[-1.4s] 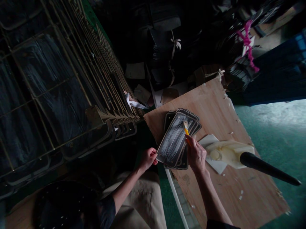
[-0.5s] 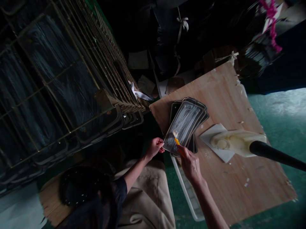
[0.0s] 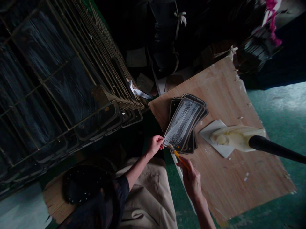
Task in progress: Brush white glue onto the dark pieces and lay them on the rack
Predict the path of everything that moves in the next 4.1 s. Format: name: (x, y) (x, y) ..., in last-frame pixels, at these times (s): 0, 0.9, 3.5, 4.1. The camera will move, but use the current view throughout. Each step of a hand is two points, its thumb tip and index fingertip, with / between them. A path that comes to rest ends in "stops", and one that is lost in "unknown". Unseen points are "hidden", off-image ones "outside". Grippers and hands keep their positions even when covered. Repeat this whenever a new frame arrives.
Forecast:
yellow-handled glue brush: (177, 155) (195, 139) (209, 152) (205, 111)
dark rounded panel with pale trim: (183, 123) (182, 125) (3, 109) (3, 109)
dark rounded panel with pale trim: hidden hidden (182, 131) (186, 123)
left hand: (164, 140)/(163, 140) (166, 140)/(164, 141) (60, 190)/(65, 178) (166, 136)/(164, 138)
right hand: (183, 165)/(180, 159) (200, 149)/(198, 143) (221, 169)/(217, 153) (205, 121)/(202, 116)

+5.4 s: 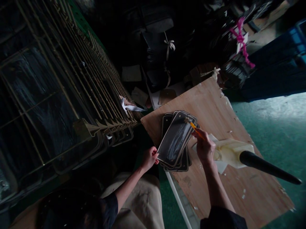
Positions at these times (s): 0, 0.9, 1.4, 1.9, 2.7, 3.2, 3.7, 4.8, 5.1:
yellow-handled glue brush: (194, 127) (184, 129) (182, 134) (186, 124) (187, 134) (166, 162) (190, 147) (182, 158) (215, 181)
dark rounded panel with pale trim: (175, 138) (175, 137) (176, 137) (178, 138) (179, 139) (180, 139) (180, 139) (182, 143) (186, 159)
left hand: (159, 153)/(158, 154) (159, 153)/(157, 155) (159, 153)/(157, 155) (160, 152)/(158, 154) (160, 153)/(158, 154) (161, 153)/(158, 154) (162, 153)/(158, 154) (164, 157)/(162, 154) (165, 166)/(167, 156)
right hand: (196, 135)/(194, 131) (190, 134)/(187, 130) (186, 141)/(184, 135) (190, 133)/(189, 128) (188, 146)/(186, 140) (170, 174)/(167, 168) (191, 159)/(190, 154) (189, 168)/(186, 161) (224, 202)/(223, 187)

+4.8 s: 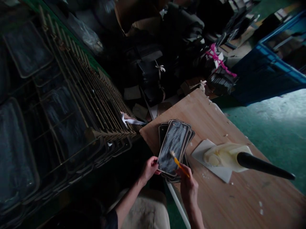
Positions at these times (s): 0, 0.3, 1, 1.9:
yellow-handled glue brush: (178, 163) (206, 181) (179, 134) (192, 146)
dark rounded panel with pale trim: (173, 147) (174, 153) (172, 150) (174, 150)
left hand: (162, 165)/(161, 163) (162, 172)/(164, 163) (160, 169)/(161, 163) (162, 166)/(161, 164)
right hand: (185, 173)/(182, 167) (215, 200)/(215, 187) (183, 139)/(183, 135) (195, 154)/(195, 150)

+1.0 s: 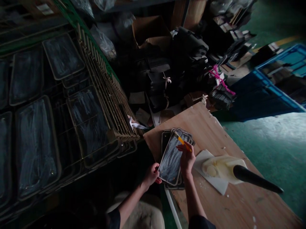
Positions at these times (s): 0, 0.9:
yellow-handled glue brush: (182, 141) (192, 154)
right hand: (185, 147)/(185, 143) (195, 161)/(195, 158)

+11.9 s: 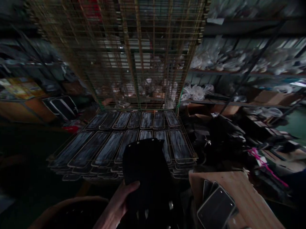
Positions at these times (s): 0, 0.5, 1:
stack of dark studded panels: (148, 181) (190, 106) (201, 143)
left hand: (140, 181)/(137, 171) (186, 124)/(181, 118) (195, 131)/(198, 134)

